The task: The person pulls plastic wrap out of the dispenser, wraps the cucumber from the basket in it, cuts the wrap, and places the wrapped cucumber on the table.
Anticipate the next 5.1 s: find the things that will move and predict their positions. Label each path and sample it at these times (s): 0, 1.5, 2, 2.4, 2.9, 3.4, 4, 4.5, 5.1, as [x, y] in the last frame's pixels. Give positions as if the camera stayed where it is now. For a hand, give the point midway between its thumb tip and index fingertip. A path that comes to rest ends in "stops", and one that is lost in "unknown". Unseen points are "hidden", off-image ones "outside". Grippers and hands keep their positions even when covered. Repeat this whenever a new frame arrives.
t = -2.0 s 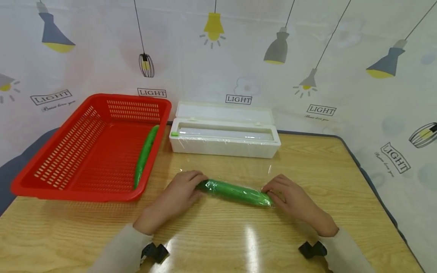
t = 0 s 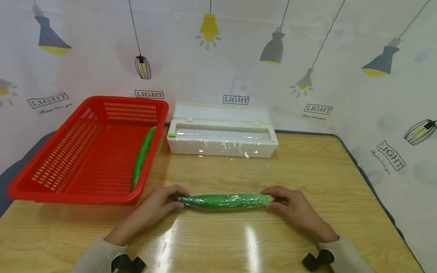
green cucumber: [225, 201] [225, 193] [226, 191] [223, 190] [224, 189] [223, 186] [222, 184] [224, 184] [225, 181]
clear plastic wrap sheet: [223, 170] [224, 166] [224, 166] [223, 165] [223, 165] [223, 162] stops
left hand: [189, 197] [184, 187] [186, 186] [185, 185] [185, 185] [184, 180] stops
right hand: [263, 196] [261, 188] [260, 188] [260, 187] [261, 185] [261, 183] [262, 182] [261, 184] [263, 180]

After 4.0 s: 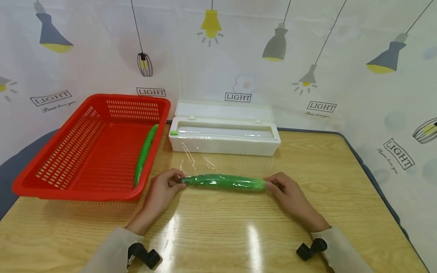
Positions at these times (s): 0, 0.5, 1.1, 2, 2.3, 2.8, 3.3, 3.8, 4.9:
green cucumber: [224, 182] [226, 182] [226, 179] [226, 173] [226, 173] [227, 174] [227, 174] [225, 171] [223, 162]
clear plastic wrap sheet: [225, 159] [226, 159] [226, 158] [225, 153] [225, 153] [225, 153] [225, 153] [225, 152] [224, 147]
left hand: [188, 179] [188, 178] [188, 176] [189, 170] [189, 168] [188, 169] [187, 172] [189, 172] [189, 161]
right hand: [264, 180] [263, 182] [265, 178] [265, 172] [264, 174] [265, 172] [262, 174] [262, 170] [261, 163]

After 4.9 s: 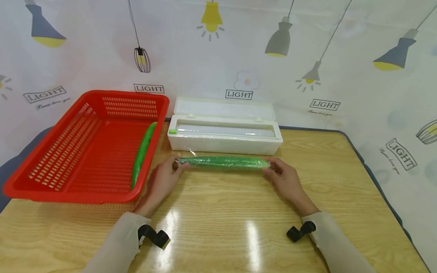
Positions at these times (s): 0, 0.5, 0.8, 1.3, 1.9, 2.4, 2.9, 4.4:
left hand: [188, 161] [187, 155] [186, 150] [187, 155] [187, 150] [178, 135] stops
right hand: [262, 163] [260, 161] [260, 160] [261, 157] [261, 158] [261, 159] [261, 158] [177, 127]

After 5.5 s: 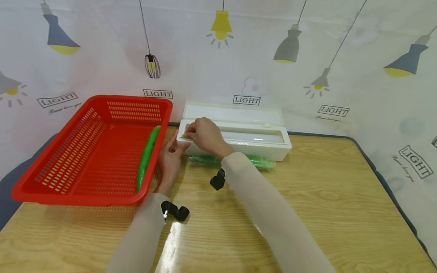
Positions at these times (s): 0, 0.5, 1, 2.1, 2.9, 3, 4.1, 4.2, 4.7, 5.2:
small green slide cutter: [184, 136] [185, 136] [186, 136] [196, 137] [210, 137] [212, 138] [227, 138] [228, 138] [231, 139] [234, 139]
right hand: [187, 136] [187, 136] [190, 136] [199, 137] [212, 137] [214, 137] [228, 138] [229, 139] [232, 139] [235, 139]

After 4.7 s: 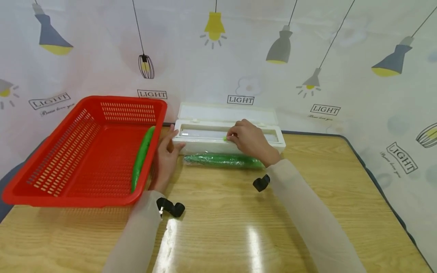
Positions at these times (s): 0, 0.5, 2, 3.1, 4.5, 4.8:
small green slide cutter: [226, 139] [228, 138] [246, 140] [258, 140] [282, 141] [282, 142]
right hand: [227, 139] [229, 139] [246, 139] [258, 140] [282, 142] [282, 141]

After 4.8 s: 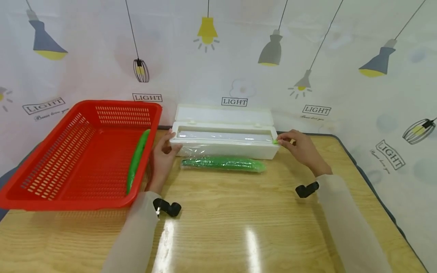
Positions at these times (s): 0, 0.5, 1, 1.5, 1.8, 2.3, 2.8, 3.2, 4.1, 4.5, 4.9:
green cucumber: [223, 163] [223, 163] [223, 163] [224, 162] [224, 163] [224, 173] [224, 176] stops
clear plastic wrap sheet: [223, 151] [223, 151] [223, 151] [224, 151] [224, 152] [225, 158] [226, 161] [226, 163] stops
left hand: [181, 139] [178, 137] [186, 146] [190, 164] [190, 161] [189, 171] [187, 173] [187, 174] [203, 142] [200, 139] [195, 163]
right hand: [276, 141] [288, 144] [276, 161] [262, 166] [260, 168] [261, 172] [261, 175] [260, 175] [271, 142] [277, 141] [274, 168]

